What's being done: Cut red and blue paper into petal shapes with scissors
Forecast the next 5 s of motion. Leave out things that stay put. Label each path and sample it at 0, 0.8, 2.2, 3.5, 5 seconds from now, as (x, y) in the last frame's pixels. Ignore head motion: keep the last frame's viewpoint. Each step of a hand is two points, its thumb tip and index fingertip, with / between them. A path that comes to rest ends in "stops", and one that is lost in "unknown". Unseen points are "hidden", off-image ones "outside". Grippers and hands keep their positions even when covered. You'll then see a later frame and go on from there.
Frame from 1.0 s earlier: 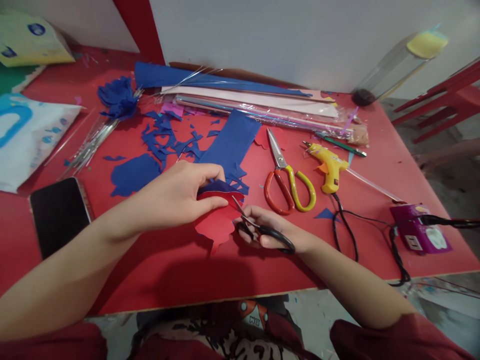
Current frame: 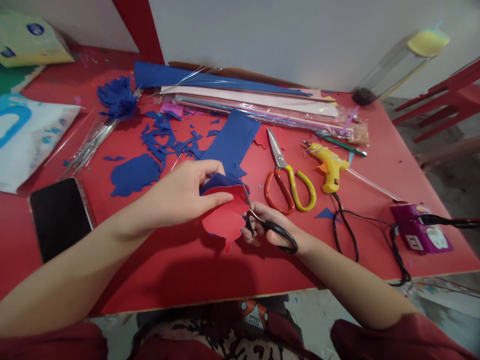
red petal template stacked on folded blue paper: (226, 209) (237, 206) (245, 207) (249, 208) (246, 203)
black-handled scissors: (263, 225) (276, 222) (274, 220) (274, 222) (269, 217)
left hand: (232, 196)/(221, 192) (240, 192)/(221, 191) (247, 195)/(226, 197) (255, 196)/(242, 191) (244, 192)/(230, 199)
right hand: (268, 238)/(249, 224) (281, 233)/(255, 216) (277, 228)/(250, 216) (272, 225)/(242, 211) (264, 223)/(248, 217)

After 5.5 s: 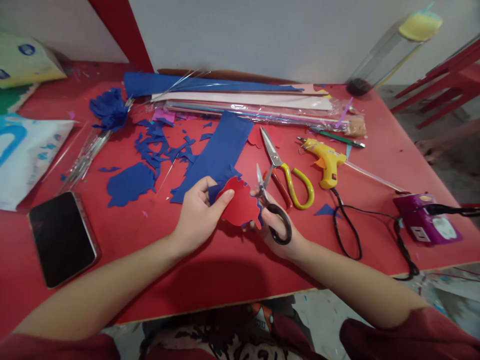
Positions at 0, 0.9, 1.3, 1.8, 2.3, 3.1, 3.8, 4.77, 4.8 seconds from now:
red petal template stacked on folded blue paper: (237, 202) (239, 210) (235, 205) (232, 194) stops
black-handled scissors: (269, 206) (268, 196) (271, 193) (272, 193) (272, 192) (278, 194) (280, 191) stops
left hand: (236, 191)/(218, 198) (242, 201)/(242, 208) (236, 195)/(237, 197) (229, 183)/(226, 190) (226, 185)/(224, 191) (231, 186)/(229, 186) stops
right hand: (260, 210)/(250, 200) (247, 212)/(254, 192) (245, 206)/(256, 187) (245, 206)/(258, 185) (245, 205)/(259, 189) (247, 209)/(265, 188) (254, 200)/(266, 187) stops

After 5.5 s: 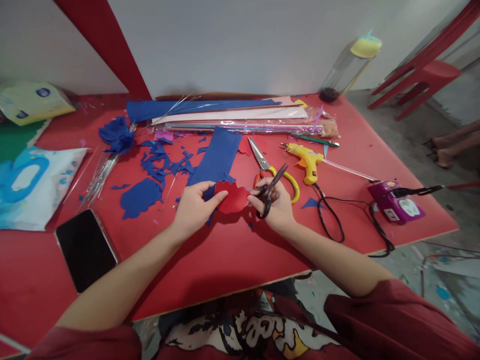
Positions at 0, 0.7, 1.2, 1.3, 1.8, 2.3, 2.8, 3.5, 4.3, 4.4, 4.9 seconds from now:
red petal template stacked on folded blue paper: (231, 197) (220, 193) (215, 193) (211, 192) (207, 200) (205, 207) (214, 201) (209, 197) (201, 218) (199, 226) (196, 245)
black-handled scissors: (268, 191) (252, 195) (249, 201) (248, 201) (241, 205) (241, 203) (252, 200) (247, 198) (253, 207) (254, 212) (251, 234)
left hand: (226, 192)/(224, 194) (216, 187)/(213, 185) (211, 184)/(206, 177) (208, 184)/(201, 171) (204, 188)/(208, 193) (205, 193)/(213, 195) (216, 186)/(225, 187) (209, 183)/(217, 180) (201, 202)/(209, 207) (201, 210)/(209, 214) (206, 232)/(206, 238)
right hand: (246, 197)/(259, 188) (242, 212)/(250, 191) (251, 212)/(239, 198) (253, 208)/(241, 203) (251, 210)/(235, 209) (253, 210)/(231, 209) (264, 206)/(243, 206) (255, 208)/(239, 201) (253, 216)/(241, 202) (257, 224)/(244, 212) (257, 244)/(243, 238)

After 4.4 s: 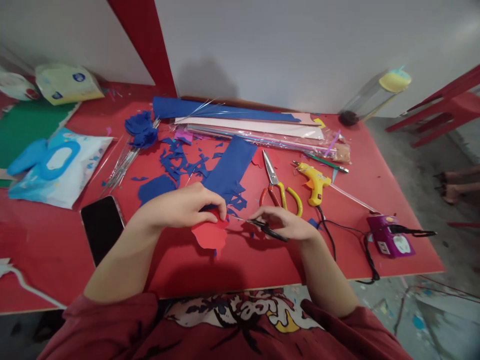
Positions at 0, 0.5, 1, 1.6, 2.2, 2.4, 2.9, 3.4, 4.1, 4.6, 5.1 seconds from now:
red petal template stacked on folded blue paper: (211, 232) (207, 249) stops
black-handled scissors: (260, 226) (254, 245) (252, 249) (252, 249) (251, 249) stops
left hand: (215, 218)/(221, 222) (216, 238)/(216, 244) (217, 243)/(218, 251) (217, 240)/(217, 249) (215, 241)/(217, 251) (214, 240)/(216, 250) (214, 238)/(215, 248) (214, 239)/(215, 247) stops
right hand: (261, 238)/(250, 223) (259, 256)/(245, 246) (257, 258)/(242, 251) (255, 257)/(242, 252) (254, 256)/(241, 252) (253, 257)/(241, 252) (253, 257)/(242, 250) (253, 260)/(240, 251) stops

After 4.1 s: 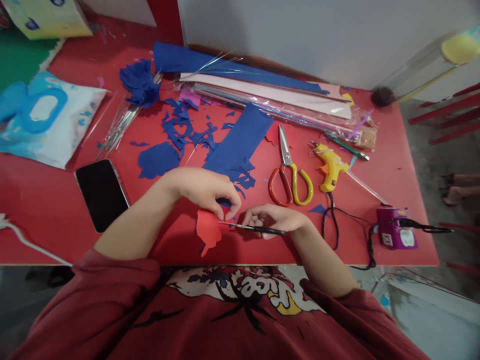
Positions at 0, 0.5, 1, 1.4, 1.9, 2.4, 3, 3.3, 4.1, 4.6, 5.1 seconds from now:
red petal template stacked on folded blue paper: (209, 226) (210, 226) (210, 226) (210, 226) (212, 185) (223, 192) (228, 186) (232, 188) (245, 185) stops
black-handled scissors: (257, 229) (255, 227) (254, 228) (253, 228) (262, 189) (258, 190) (258, 192) (260, 193) (269, 192) stops
left hand: (221, 216)/(223, 223) (222, 216)/(223, 223) (223, 216)/(223, 225) (223, 215)/(223, 224) (218, 171)/(218, 173) (228, 176)/(231, 181) (233, 169)/(242, 173) (237, 172)/(245, 176) (248, 169)/(256, 170) stops
right hand: (259, 242)/(243, 230) (259, 239)/(242, 230) (258, 241)/(243, 230) (259, 246)/(242, 230) (265, 197)/(257, 187) (257, 204)/(245, 186) (256, 200)/(243, 187) (259, 202)/(245, 189) (267, 196)/(251, 187) stops

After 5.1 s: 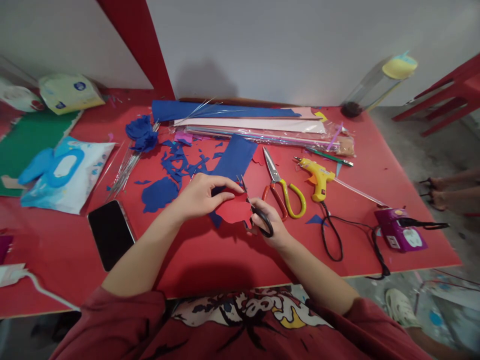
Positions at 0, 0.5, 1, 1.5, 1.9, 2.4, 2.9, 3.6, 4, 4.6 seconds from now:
red petal template stacked on folded blue paper: (234, 208) (229, 225) (233, 226) (246, 203) (244, 205) (246, 204) (241, 211) (232, 194) (225, 187) (230, 192)
black-handled scissors: (255, 211) (257, 208) (260, 207) (277, 196) (275, 196) (275, 198) (271, 201) (261, 199) (251, 210) (251, 213)
left hand: (236, 193)/(243, 194) (231, 209)/(236, 217) (239, 210)/(242, 218) (245, 200)/(237, 203) (240, 200)/(227, 206) (241, 203)/(248, 182) (241, 209)/(251, 212) (226, 195)/(239, 196) (221, 186)/(233, 185) (223, 192)/(237, 194)
right hand: (251, 216)/(243, 208) (244, 216)/(247, 200) (242, 214)/(252, 200) (259, 199)/(271, 191) (255, 200)/(267, 191) (255, 201)/(267, 192) (253, 205)/(263, 195) (246, 205)/(253, 192) (241, 218)/(240, 197) (251, 221)/(235, 204)

